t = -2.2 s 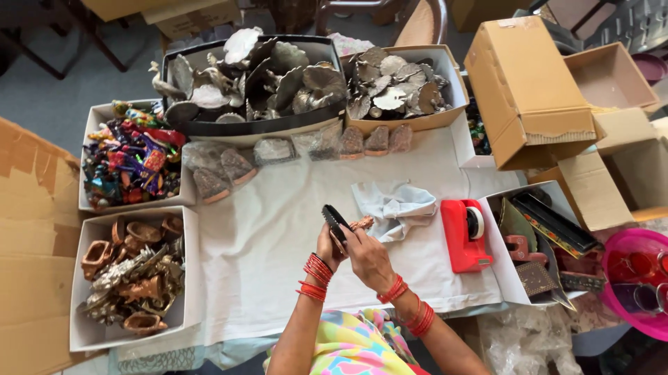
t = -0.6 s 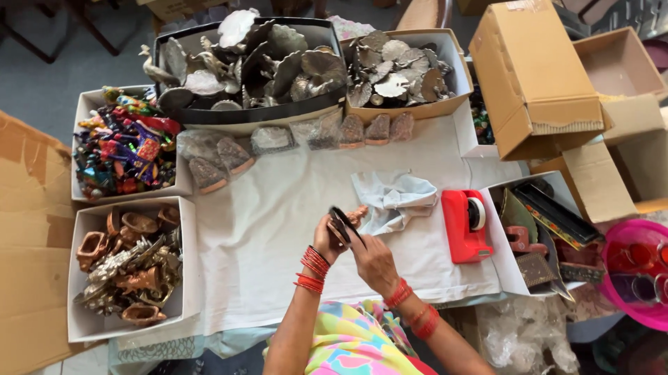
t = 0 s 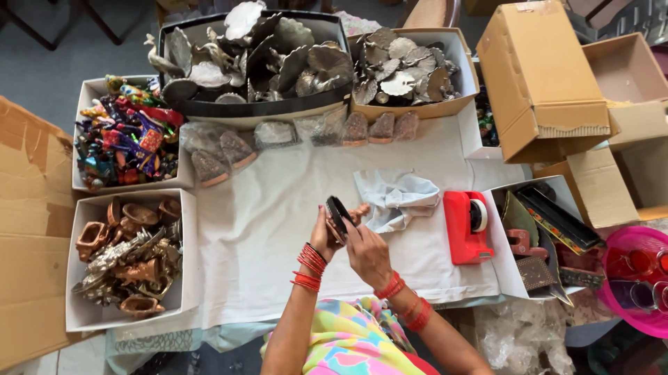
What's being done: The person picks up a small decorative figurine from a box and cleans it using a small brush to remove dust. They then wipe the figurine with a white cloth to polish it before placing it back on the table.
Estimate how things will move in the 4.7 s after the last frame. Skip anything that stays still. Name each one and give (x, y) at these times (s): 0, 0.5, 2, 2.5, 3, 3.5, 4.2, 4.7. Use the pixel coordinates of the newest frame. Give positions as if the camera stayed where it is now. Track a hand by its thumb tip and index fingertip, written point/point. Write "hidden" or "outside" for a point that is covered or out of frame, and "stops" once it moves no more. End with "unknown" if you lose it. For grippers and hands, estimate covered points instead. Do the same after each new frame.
small copper figurine: (348, 220) (336, 219) (329, 212) (339, 228) (341, 225) (338, 225) (324, 228) (337, 231)
small black brush: (338, 216) (342, 216) (345, 227) (387, 196) (428, 242) (432, 248) stops
white polishing cloth: (397, 199) (397, 199) (397, 199) (397, 199) (397, 199) (397, 199) (393, 203) (394, 220)
left hand: (320, 205)/(348, 212) (317, 201)/(332, 213) (328, 212)/(329, 213) (331, 219)/(342, 229) (335, 221)/(338, 227) (333, 222)/(331, 227) (316, 220)/(324, 217) (327, 220)/(340, 219)
right hand: (347, 237)/(344, 217) (351, 240)/(348, 219) (353, 248)/(351, 227) (386, 214)/(390, 198) (423, 252)/(439, 240) (390, 206)/(413, 182) (432, 207)/(426, 206) (435, 228)/(410, 223)

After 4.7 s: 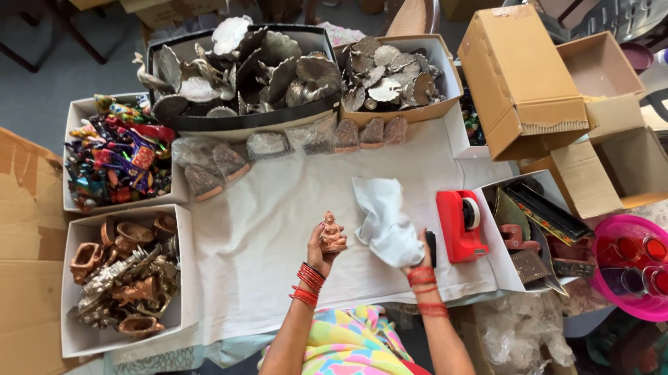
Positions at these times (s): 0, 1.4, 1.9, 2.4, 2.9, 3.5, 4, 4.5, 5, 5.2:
small copper figurine: (331, 234) (319, 224) (324, 204) (317, 209) (318, 210) (329, 226) (331, 221) (333, 219) (333, 220) (333, 228)
white polishing cloth: (387, 222) (349, 228) (319, 221) (319, 231) (318, 227) (327, 227) (328, 242) (327, 241) (327, 243) (340, 230)
left hand: (321, 224)/(333, 223) (305, 223)/(312, 203) (317, 223)/(327, 210) (319, 223)/(314, 198) (319, 228)/(318, 204) (322, 236)/(327, 216) (322, 229)/(327, 210) (320, 229)/(329, 209) (317, 228)/(331, 209) (314, 229)/(328, 210)
right hand: (428, 228)/(404, 224) (363, 231)/(372, 218) (329, 239)/(329, 235) (334, 242)/(330, 240) (336, 235)/(330, 233) (347, 230)/(346, 222) (348, 248)/(342, 243) (346, 250)/(340, 244) (344, 258)/(339, 252) (356, 242)/(355, 235)

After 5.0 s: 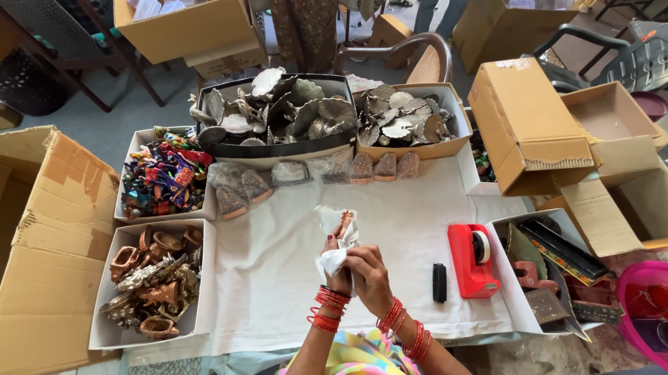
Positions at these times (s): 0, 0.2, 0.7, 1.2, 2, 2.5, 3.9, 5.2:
small copper figurine: (343, 229) (343, 238) (337, 227) (337, 229) (342, 232) (343, 250) (353, 236) (352, 241)
white polishing cloth: (336, 248) (350, 240) (333, 244) (342, 244) (351, 244) (333, 219) (334, 219) (395, 224)
left hand: (329, 235)/(343, 220) (326, 237)/(340, 222) (322, 233)/(335, 218) (323, 232)/(334, 217) (326, 230)/(340, 216) (324, 239)/(348, 234) (335, 234)/(351, 222) (334, 230)/(357, 224)
right hand: (351, 262)/(347, 256) (365, 252)/(363, 244) (352, 260)/(348, 256) (357, 260)/(351, 252) (367, 250)/(363, 243) (354, 231)/(348, 219) (366, 216)/(361, 205) (405, 224)/(398, 220)

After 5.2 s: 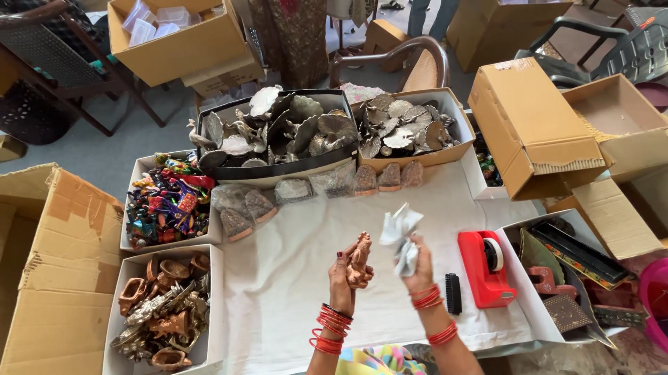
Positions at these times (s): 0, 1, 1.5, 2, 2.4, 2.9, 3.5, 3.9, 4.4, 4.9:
white polishing cloth: (402, 235) (364, 219) (367, 232) (356, 236) (355, 229) (365, 242) (371, 239) (367, 230) (370, 223) (368, 233)
left hand: (340, 251)/(362, 241) (357, 253)/(363, 247) (351, 250)/(352, 234) (342, 252)/(343, 241) (345, 252)/(345, 239) (351, 253)/(351, 239) (354, 262)/(359, 247) (354, 261)/(362, 247) (357, 262)/(365, 247) (349, 254)/(356, 240)
right hand: (412, 235)/(405, 232) (373, 234)/(370, 219) (365, 260)/(366, 240) (359, 261)/(354, 246) (357, 257)/(354, 241) (370, 253)/(364, 243) (377, 248)/(373, 237) (379, 240)/(374, 229) (381, 238)/(379, 225) (377, 242)/(373, 229)

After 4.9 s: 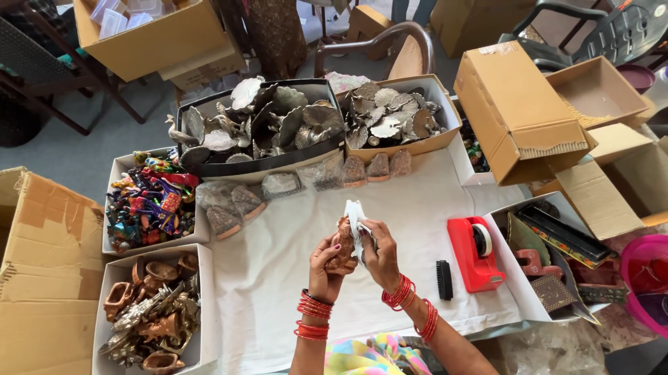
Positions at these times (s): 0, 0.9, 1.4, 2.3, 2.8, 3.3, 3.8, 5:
small copper figurine: (343, 248) (334, 248) (337, 245) (336, 237) (332, 240) (329, 242) (335, 241) (335, 246)
white polishing cloth: (356, 224) (352, 243) (343, 253) (339, 252) (330, 266) (324, 260) stops
left hand: (338, 246)/(344, 231) (327, 247)/(332, 233) (325, 253)/(333, 240) (329, 243)/(334, 231) (326, 245)/(328, 234) (299, 245)/(326, 237) (297, 249)/(331, 236) (289, 259)/(333, 241)
right hand: (365, 233)/(361, 220) (356, 261)/(351, 253) (356, 268)/(345, 259) (351, 267)/(342, 260) (346, 277)/(335, 270) (339, 272)/(328, 267) (334, 271)/(322, 261) (335, 273)/(326, 261)

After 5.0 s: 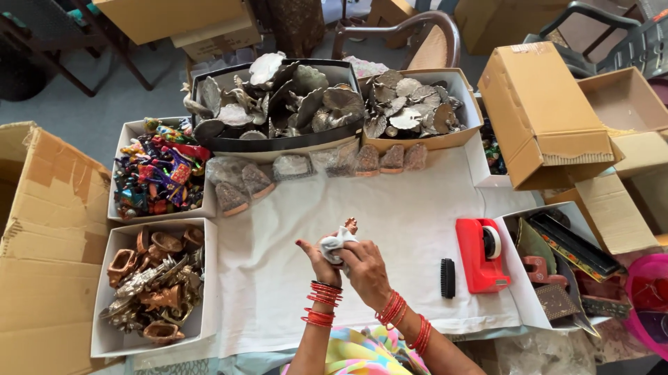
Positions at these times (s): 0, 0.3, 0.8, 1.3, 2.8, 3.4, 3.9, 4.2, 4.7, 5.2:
white polishing cloth: (335, 246) (333, 242) (346, 241) (357, 238) (355, 243) (351, 244) (350, 245) (367, 251) (360, 236) (362, 231)
left hand: (297, 244)/(342, 230) (299, 238)/(340, 229) (316, 226)/(337, 223) (302, 236)/(325, 226) (330, 235)/(328, 224) (329, 234)/(327, 223) (329, 233)/(329, 225) (347, 237)/(348, 225) (343, 237)/(345, 235) (343, 235)/(346, 231)
right hand: (345, 263)/(337, 250) (340, 257)/(333, 245) (354, 257)/(347, 246) (361, 256)/(355, 244) (356, 250)/(355, 242) (357, 251)/(356, 245) (356, 250)/(355, 244) (368, 241)/(364, 235) (362, 238)/(360, 234) (362, 234)/(360, 228)

